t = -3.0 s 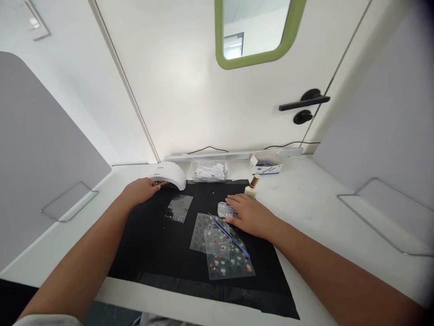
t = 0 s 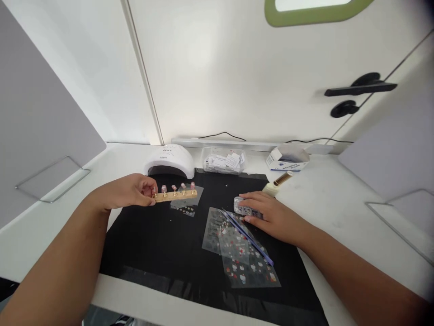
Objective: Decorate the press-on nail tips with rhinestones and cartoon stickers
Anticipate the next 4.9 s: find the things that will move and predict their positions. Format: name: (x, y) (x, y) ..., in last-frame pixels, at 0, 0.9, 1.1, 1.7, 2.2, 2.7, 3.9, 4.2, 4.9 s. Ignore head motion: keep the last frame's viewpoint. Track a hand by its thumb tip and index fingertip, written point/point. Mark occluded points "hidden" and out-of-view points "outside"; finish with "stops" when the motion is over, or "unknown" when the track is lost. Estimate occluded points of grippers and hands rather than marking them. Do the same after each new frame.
wooden stand with pink nail tips: (175, 195) (198, 229) (198, 228) (203, 232) stops
left hand: (154, 202)/(150, 200) (173, 228)/(173, 225) (175, 229)/(174, 225) (178, 234)/(176, 228) (177, 235)/(176, 227) (175, 234)/(173, 227) (177, 233)/(175, 227) stops
right hand: (244, 216)/(236, 205) (247, 216)/(238, 206) (247, 216)/(237, 206) (247, 216)/(238, 207) (248, 216)/(237, 207) (247, 216)/(243, 210) (250, 216)/(241, 210) (257, 221)/(244, 201) (252, 214)/(249, 208)

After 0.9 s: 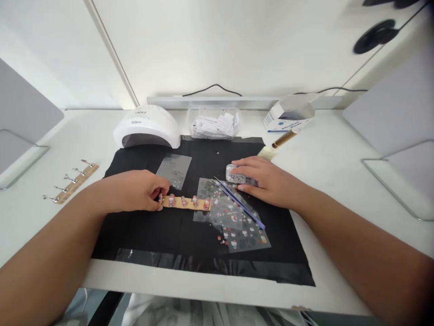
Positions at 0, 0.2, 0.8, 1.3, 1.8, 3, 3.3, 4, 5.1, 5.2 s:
wooden stand with pink nail tips: (185, 203) (185, 202) (191, 206) (191, 206) (189, 206) (190, 204) (189, 205) (189, 205) (193, 204) (198, 206)
clear rhinestone compartment box: (243, 175) (243, 175) (243, 175) (243, 175) (243, 175) (243, 175) (247, 174) (232, 171) (227, 166) (225, 165)
left hand: (158, 205)/(158, 201) (160, 206)/(159, 201) (164, 210)/(161, 204) (162, 211)/(161, 203) (161, 210)/(158, 204) (163, 208)/(160, 203) (162, 207)/(160, 203) (164, 207)/(161, 202) (170, 204)/(166, 202) (173, 205)/(170, 203)
right hand: (239, 183)/(229, 174) (239, 183)/(229, 174) (239, 183)/(229, 175) (240, 183)/(228, 175) (239, 183)/(235, 177) (243, 183)/(233, 178) (250, 188)/(236, 168) (244, 181)/(241, 175) (250, 179)/(237, 170) (249, 178)/(237, 170)

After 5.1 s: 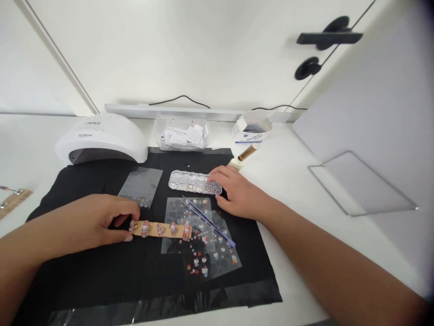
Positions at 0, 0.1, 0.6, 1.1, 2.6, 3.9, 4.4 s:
wooden stand with pink nail tips: (161, 229) (166, 230) (190, 233) stops
left hand: (133, 233)/(128, 230) (137, 234)/(134, 230) (157, 233)/(162, 221) (168, 185)/(167, 179) (168, 185)/(175, 185) (165, 182)/(169, 184) (164, 183)/(170, 184)
right hand: (220, 193)/(208, 185) (219, 193)/(207, 184) (209, 192)/(202, 181) (208, 191)/(202, 171) (207, 187)/(204, 173) (214, 216)/(208, 227) (215, 225)/(215, 227)

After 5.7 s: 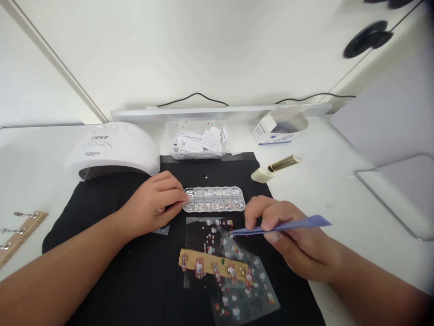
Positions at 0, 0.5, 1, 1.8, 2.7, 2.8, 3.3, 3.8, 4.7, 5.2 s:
blue tweezers: (282, 227) (260, 223) (269, 220) (235, 171) (232, 180) (233, 180) (233, 180) (234, 183) (235, 190) (237, 195)
right hand: (267, 228)/(265, 233) (246, 232)/(244, 230) (245, 227)/(235, 227) (216, 171)/(211, 174) (207, 181)/(205, 187) (208, 181)/(205, 188) (206, 182)/(204, 189) (206, 184)/(203, 190) (206, 189)/(203, 193) (206, 192)/(204, 197)

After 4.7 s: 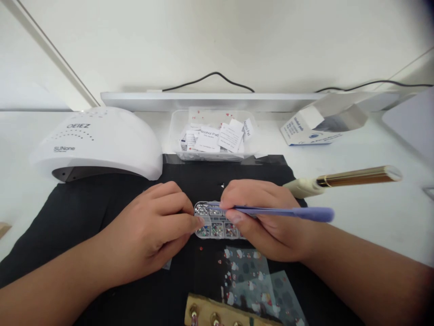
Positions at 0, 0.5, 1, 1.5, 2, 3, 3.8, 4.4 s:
clear rhinestone compartment box: (231, 220) (230, 220) (230, 220) (230, 222) (231, 221) (234, 224) (238, 223) (251, 255)
blue tweezers: (270, 211) (272, 220) (272, 221) (285, 219) (321, 218) hidden hidden hidden
left hand: (190, 225)/(205, 230) (192, 224)/(203, 229) (191, 225)/(202, 230) (193, 224)/(204, 227) (190, 217)/(201, 214) (195, 220)/(202, 205) (206, 233)/(204, 205) outside
right hand: (230, 211)/(225, 217) (230, 216)/(226, 223) (228, 217)/(225, 223) (239, 215)/(231, 218) (258, 214)/(248, 212) unknown

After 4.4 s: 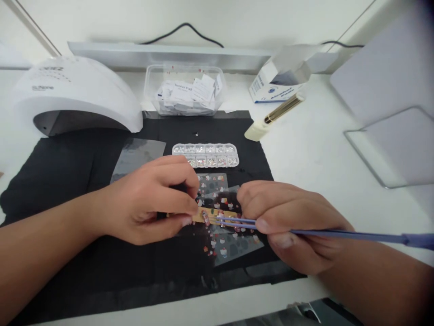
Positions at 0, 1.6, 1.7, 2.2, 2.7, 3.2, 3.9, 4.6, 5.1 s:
blue tweezers: (325, 234) hidden (313, 230) (312, 230) (311, 230) (319, 179) (321, 169) stops
left hand: (188, 213)/(196, 219) (190, 220)/(209, 222) (188, 221)/(204, 225) (186, 221)/(201, 224) (189, 220)/(202, 224) (191, 221)/(209, 223) (193, 220)/(209, 221) (192, 218)/(205, 221) (192, 219)/(203, 223)

